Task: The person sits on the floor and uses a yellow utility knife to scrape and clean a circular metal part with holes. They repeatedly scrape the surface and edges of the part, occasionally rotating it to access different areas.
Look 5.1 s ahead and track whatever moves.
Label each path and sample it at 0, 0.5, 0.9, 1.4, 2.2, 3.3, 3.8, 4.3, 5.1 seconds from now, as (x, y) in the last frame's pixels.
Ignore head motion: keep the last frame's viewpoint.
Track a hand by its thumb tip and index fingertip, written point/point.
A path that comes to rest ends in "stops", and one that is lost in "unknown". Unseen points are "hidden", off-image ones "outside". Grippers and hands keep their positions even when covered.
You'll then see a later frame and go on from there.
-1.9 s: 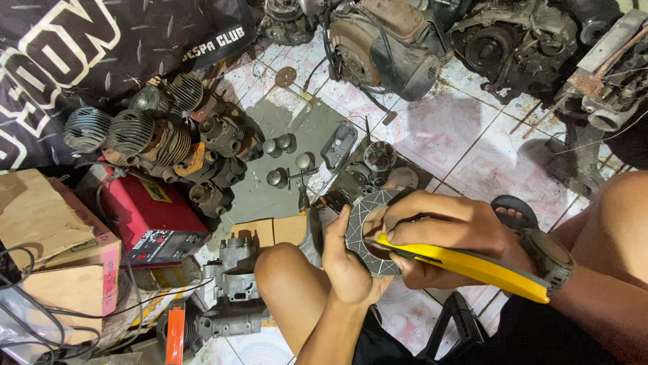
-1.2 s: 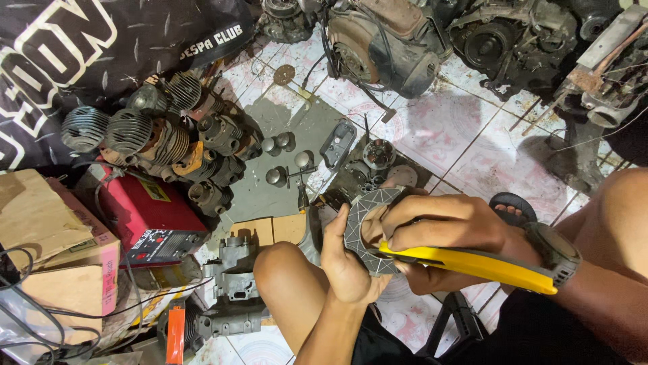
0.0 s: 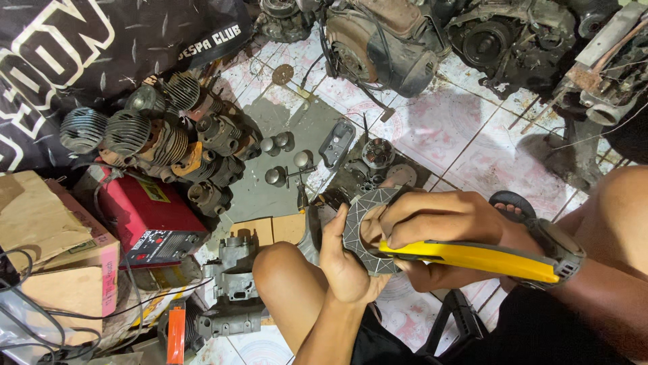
yellow utility knife: (466, 255) (460, 250) (460, 254) (460, 253) (459, 253) (552, 160) (473, 190) (472, 171) (457, 144)
dark grooved clutch friction ring: (380, 230) (379, 230) (380, 230) (380, 230) (379, 231) (389, 230) (387, 205) (398, 192) (415, 175)
left hand: (342, 212)/(393, 188) (343, 212)/(388, 186) (343, 213)/(392, 188) (342, 211)/(393, 187) (344, 211)/(395, 193) (331, 214)/(395, 177) (340, 201)/(354, 171) (361, 179)/(381, 190) (393, 166)/(403, 157)
right hand: (404, 272)/(392, 251) (401, 268)/(388, 243) (401, 267)/(389, 246) (405, 272)/(387, 249) (406, 274)/(386, 247) (476, 151)/(488, 128) (414, 189)/(403, 159) (415, 171)/(405, 141) (421, 154)/(424, 133)

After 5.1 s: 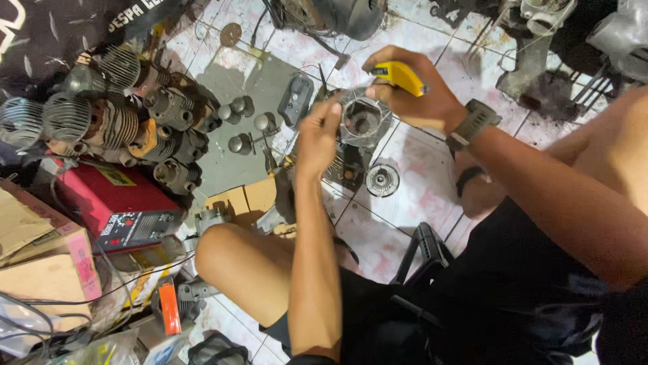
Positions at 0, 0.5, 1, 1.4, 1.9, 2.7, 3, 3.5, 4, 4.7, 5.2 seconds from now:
yellow utility knife: (399, 76) (400, 148) (399, 162) (401, 162) (402, 161) (399, 162) (403, 162) stops
dark grooved clutch friction ring: (359, 118) (374, 175) (376, 184) stops
left hand: (337, 111)/(347, 99) (362, 171)/(358, 169) (362, 186)/(358, 185) (366, 190)/(363, 190) (366, 188)/(362, 189) (367, 190)/(364, 190) (367, 191)/(364, 191) (364, 193)/(363, 193) stops
right hand: (362, 92)/(361, 67) (384, 159)/(389, 138) (386, 167)/(384, 154) (390, 168)/(382, 153) (390, 168)/(382, 151) (388, 169)/(379, 151) (395, 167)/(389, 152) (397, 171)/(393, 159) stops

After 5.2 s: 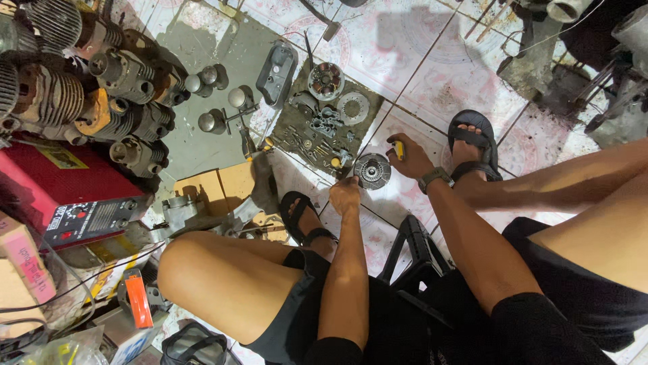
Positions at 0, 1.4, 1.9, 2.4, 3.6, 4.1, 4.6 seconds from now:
yellow utility knife: (399, 150) (380, 55) (387, 46) (363, 2) (402, 55) (401, 67) (396, 63)
silver clutch plate with inner teeth and holes: (352, 108) (352, 108) (365, 76) (336, 86) (346, 117) (336, 114) (333, 117)
left hand: (355, 181)/(355, 182) (308, 152)/(319, 151) (299, 137)/(308, 134) (322, 93)/(315, 84) (309, 86)/(327, 104) (269, 75)/(326, 117) (271, 84)/(317, 83)
right hand: (388, 156)/(385, 139) (379, 74)/(393, 75) (373, 78)/(383, 73) (344, 62)/(371, 55) (363, 86)/(374, 94) (355, 89)/(354, 93) (354, 83)/(348, 86)

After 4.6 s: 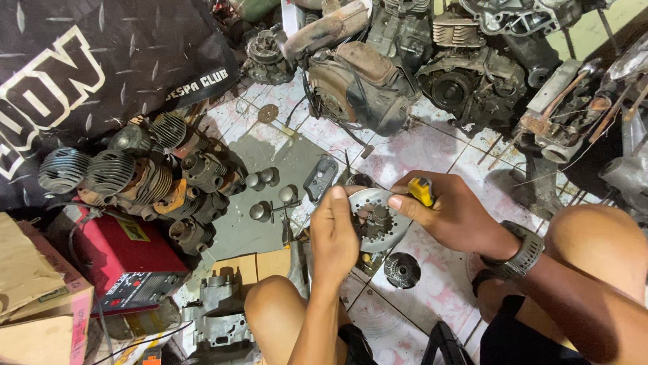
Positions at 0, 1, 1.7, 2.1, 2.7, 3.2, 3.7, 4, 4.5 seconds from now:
yellow utility knife: (421, 191) (459, 167) (461, 173) (423, 250) (381, 295) (378, 275) (380, 263) (387, 259) (387, 291)
silver clutch plate with inner teeth and holes: (375, 220) (386, 188) (390, 191) (373, 205) (358, 216) (368, 221) (361, 226) (362, 225) (370, 226)
left hand: (335, 195)/(365, 197) (336, 196)/(370, 224) (369, 212)/(381, 210) (316, 205)/(367, 178) (302, 209)/(369, 172) (330, 208)/(380, 184) (325, 215)/(368, 185) (315, 214)/(373, 189) (335, 212)/(391, 193)
right hand: (393, 200)/(388, 201) (414, 173)/(411, 176) (415, 169)/(413, 172) (403, 206)/(403, 207) (382, 259)/(339, 248) (374, 238)/(345, 220) (406, 226)/(375, 192) (415, 223)/(377, 187) (390, 247)/(350, 227)

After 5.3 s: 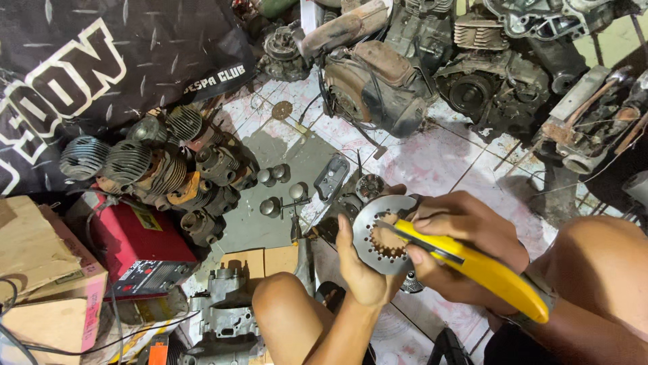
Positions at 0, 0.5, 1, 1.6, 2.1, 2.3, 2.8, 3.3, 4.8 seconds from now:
yellow utility knife: (468, 263) (442, 280) (436, 283) (437, 285) stops
left hand: (343, 222)/(402, 196) (350, 228)/(389, 220) (345, 233)/(401, 209) (345, 235)/(400, 209) (346, 233)/(401, 209) (347, 235)/(400, 209) (346, 235)/(399, 208) (390, 267)/(350, 240) (350, 240)/(395, 207)
right hand: (414, 257)/(421, 230) (391, 270)/(395, 242) (395, 281)/(391, 248) (396, 282)/(392, 250) (394, 286)/(395, 253) (395, 285)/(396, 254) (390, 283)/(391, 257) (396, 276)/(400, 251) (396, 273)/(402, 249)

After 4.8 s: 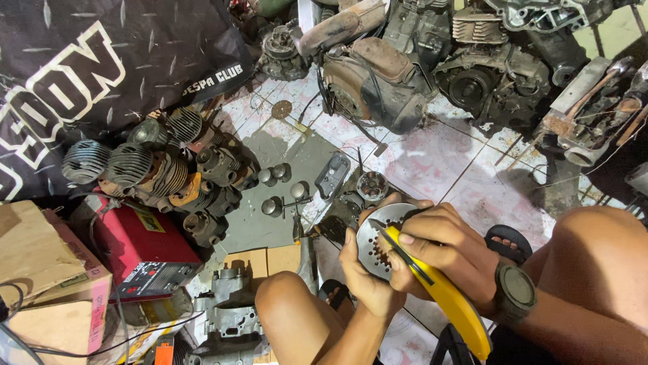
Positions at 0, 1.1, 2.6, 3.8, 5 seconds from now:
yellow utility knife: (436, 285) (436, 285) (436, 283) (438, 286) (444, 298)
left hand: (350, 237)/(395, 204) (349, 241)/(393, 205) (347, 232)/(382, 210) (349, 229)/(392, 202) (345, 228)/(390, 203)
right hand: (397, 269)/(402, 245) (397, 274)/(402, 250) (396, 279)/(396, 250) (396, 282)/(399, 256) (401, 287)/(399, 266)

